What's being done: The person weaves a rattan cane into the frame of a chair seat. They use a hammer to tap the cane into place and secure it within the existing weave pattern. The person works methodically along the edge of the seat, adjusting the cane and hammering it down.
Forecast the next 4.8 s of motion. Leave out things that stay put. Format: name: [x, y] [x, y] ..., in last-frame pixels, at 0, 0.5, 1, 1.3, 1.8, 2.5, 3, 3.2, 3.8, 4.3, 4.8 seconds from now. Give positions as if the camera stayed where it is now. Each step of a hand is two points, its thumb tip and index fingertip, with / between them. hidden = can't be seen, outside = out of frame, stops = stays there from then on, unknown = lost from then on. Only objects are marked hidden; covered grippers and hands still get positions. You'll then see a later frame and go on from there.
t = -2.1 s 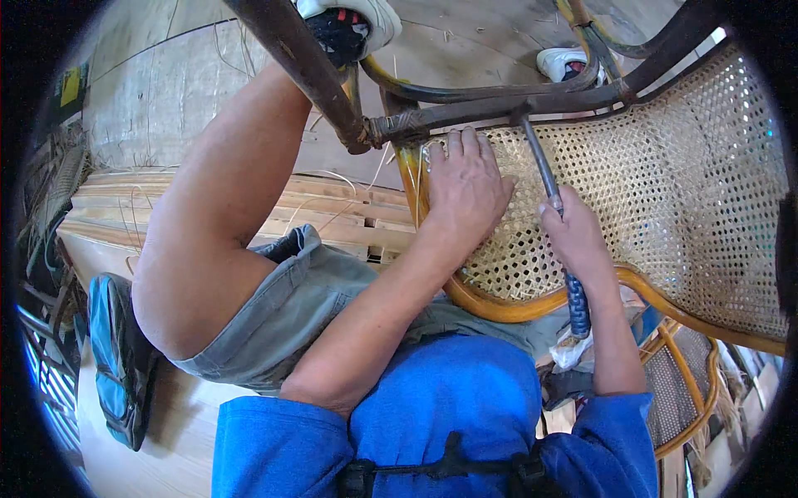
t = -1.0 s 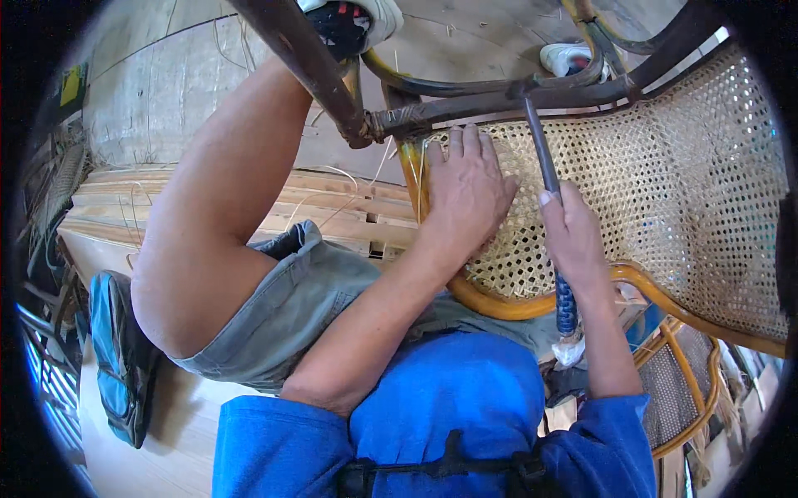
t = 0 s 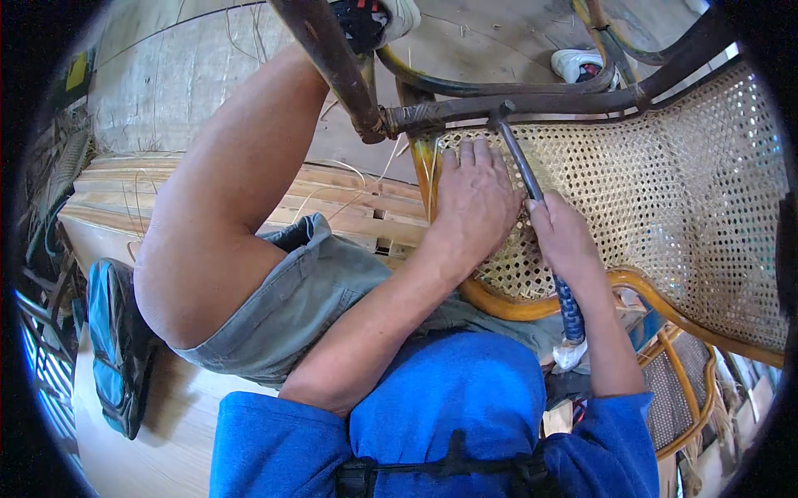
hammer with blue wrapped grip: [544, 214] [546, 204] [536, 217] [538, 217] [537, 201] [641, 198] [618, 212] [619, 209] [617, 210] [609, 211] [611, 210]
rattan chair with woven cane seat and dark legs: [606, 172] [604, 171] [605, 170] [606, 172] [605, 169] [625, 156] [621, 159] stops
left hand: [516, 186]/[490, 149] [509, 190]/[491, 158] [496, 192]/[486, 163] [494, 193]/[486, 169] [487, 207]/[480, 191] [586, 158]/[578, 124] [586, 165]/[572, 123] [585, 165]/[571, 122] [585, 166]/[569, 122] [576, 168]/[562, 124] [571, 171]/[557, 126]
right hand: [531, 202]/[541, 213] [532, 199]/[540, 212] [523, 204]/[535, 214] [525, 201]/[538, 210] [525, 194]/[534, 206] [637, 193]/[631, 202] [617, 191]/[615, 203] [618, 188]/[617, 198] [613, 193]/[615, 204] [607, 193]/[607, 207] [606, 192]/[608, 206]

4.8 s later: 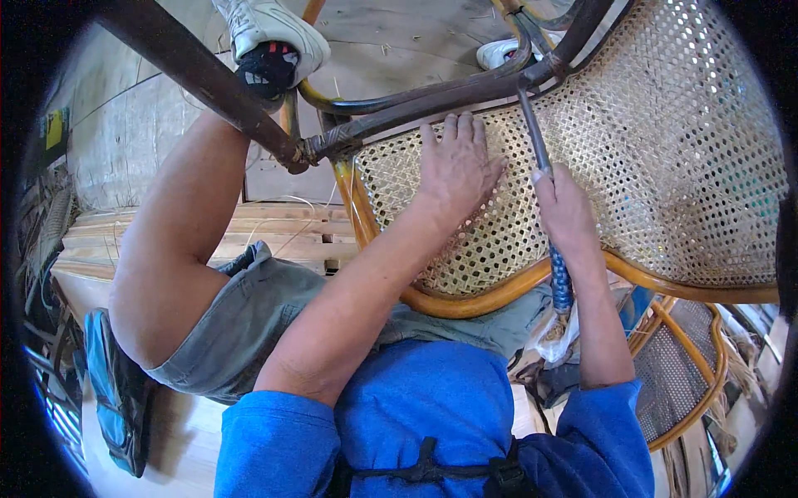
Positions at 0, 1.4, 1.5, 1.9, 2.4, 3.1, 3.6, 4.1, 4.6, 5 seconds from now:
hammer with blue wrapped grip: [549, 189] [533, 195] [535, 191] [533, 195] [524, 198] [527, 203] [522, 193] [523, 187] [534, 197] [531, 196]
left hand: [499, 160]/[476, 120] [491, 164]/[467, 124] [491, 164]/[466, 124] [482, 169]/[459, 129] [482, 171]/[455, 130] [477, 176]/[456, 135] [474, 171]/[457, 138] [463, 168]/[454, 141] [462, 113]/[453, 80] [465, 120]/[446, 113]
right hand: [537, 171]/[547, 186] [520, 180]/[531, 191] [522, 180]/[532, 190] [518, 183]/[531, 191] [511, 188]/[523, 197] [517, 202]/[525, 210] [514, 200]/[522, 199] [514, 196]/[524, 200] [527, 207]/[527, 215] [525, 211]/[528, 210]

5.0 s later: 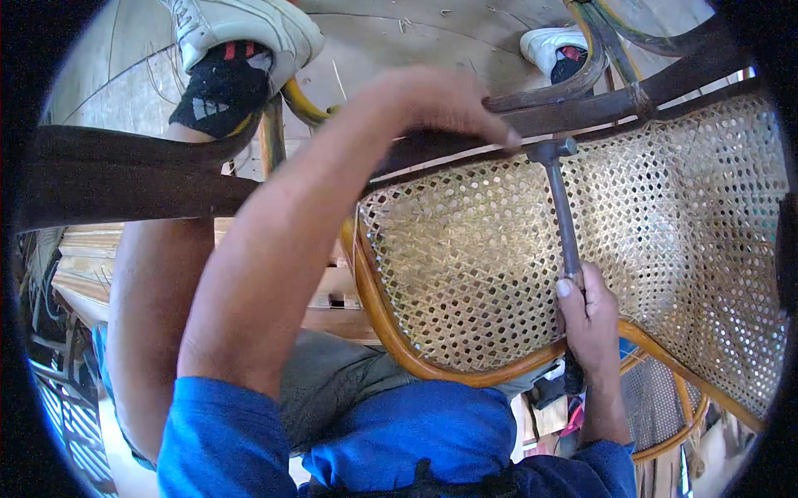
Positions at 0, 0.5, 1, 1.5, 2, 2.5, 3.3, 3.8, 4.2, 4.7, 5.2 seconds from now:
hammer with blue wrapped grip: [571, 261] [582, 236] [580, 235] [565, 239] [556, 242] [554, 231] [534, 247] [538, 236] [530, 236] [523, 241] [519, 232]
left hand: [510, 152]/[483, 126] [538, 129]/[518, 150] [538, 123]/[521, 152] [542, 118]/[524, 152] [543, 118]/[527, 155] [542, 112]/[528, 153] stops
right hand: [561, 284]/[563, 274] [573, 291]/[580, 270] [565, 292]/[573, 275] [549, 291]/[559, 276] [551, 285]/[562, 274] [549, 289]/[558, 280] [540, 286]/[550, 277] [544, 286]/[553, 280] [539, 294]/[549, 281] [534, 286]/[545, 277] [531, 292]/[543, 280]

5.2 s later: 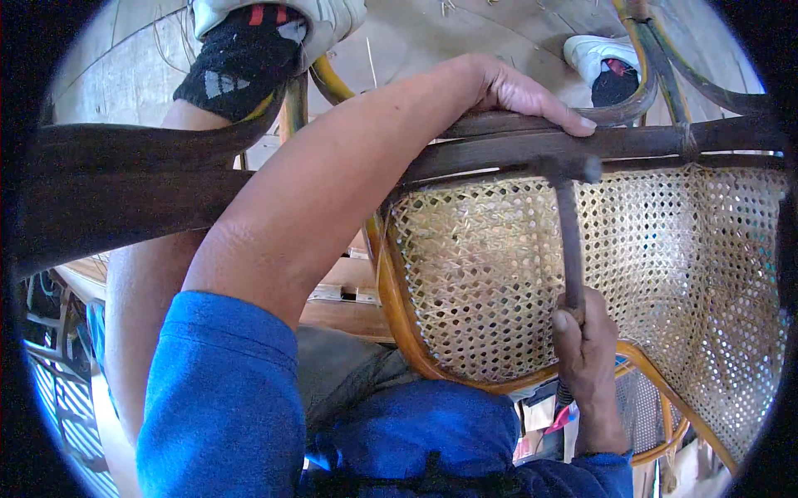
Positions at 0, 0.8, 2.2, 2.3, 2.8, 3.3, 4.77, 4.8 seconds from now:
hammer with blue wrapped grip: [574, 276] [539, 330] [520, 387] [524, 383] [524, 383] [524, 383] hidden hidden
rattan chair with woven cane seat and dark legs: [648, 214] [628, 205] [624, 257] [627, 258] [625, 278] [623, 262] [615, 264] [613, 259]
thin pale cane strand: hidden [392, 220] hidden hidden hidden hidden [369, 212] [370, 212]
small metal cutters: hidden hidden [566, 339] [566, 339] [562, 338] [562, 341] [419, 168] [420, 170]
left hand: [597, 137]/[570, 166] [465, 84]/[451, 86] [341, 203]/[333, 166] [333, 210]/[314, 172] [347, 262]/[361, 224] [363, 242]/[383, 214] [397, 252]/[391, 228] [398, 251]/[393, 229]
right hand: [554, 312]/[565, 300] [541, 291]/[552, 290] [506, 364]/[514, 356] [530, 362]/[534, 355] [549, 347]/[554, 342] [554, 345]/[557, 339] [406, 156]/[404, 156] [405, 157]/[402, 158]

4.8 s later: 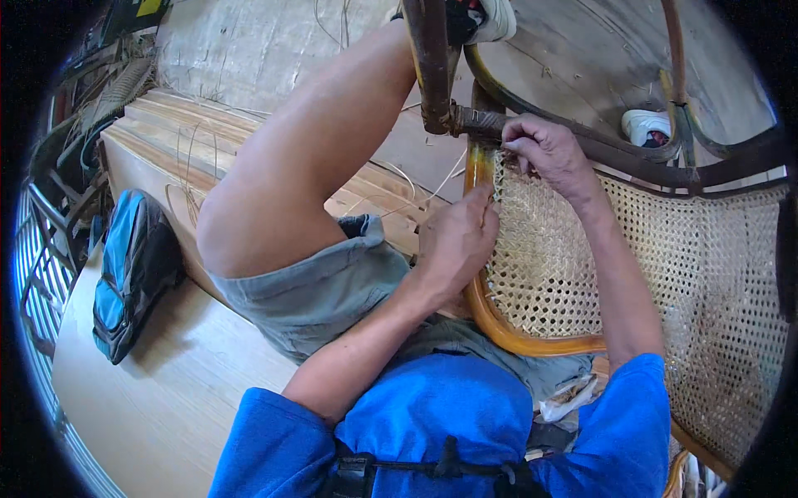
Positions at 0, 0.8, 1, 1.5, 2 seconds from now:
thin pale cane strand: [476, 176] [486, 176] [492, 184] [507, 184] [507, 187]
small metal cutters: [519, 158] [513, 162] [510, 160] stops
left hand: [492, 207]/[488, 195] [472, 193]/[480, 187] [481, 205]/[485, 196] [506, 220]/[505, 200] [512, 220]/[513, 200]
right hand: [512, 146]/[510, 146] [509, 153]/[503, 146] [506, 152]/[501, 142] [508, 156]/[499, 142] [519, 161]/[502, 151]

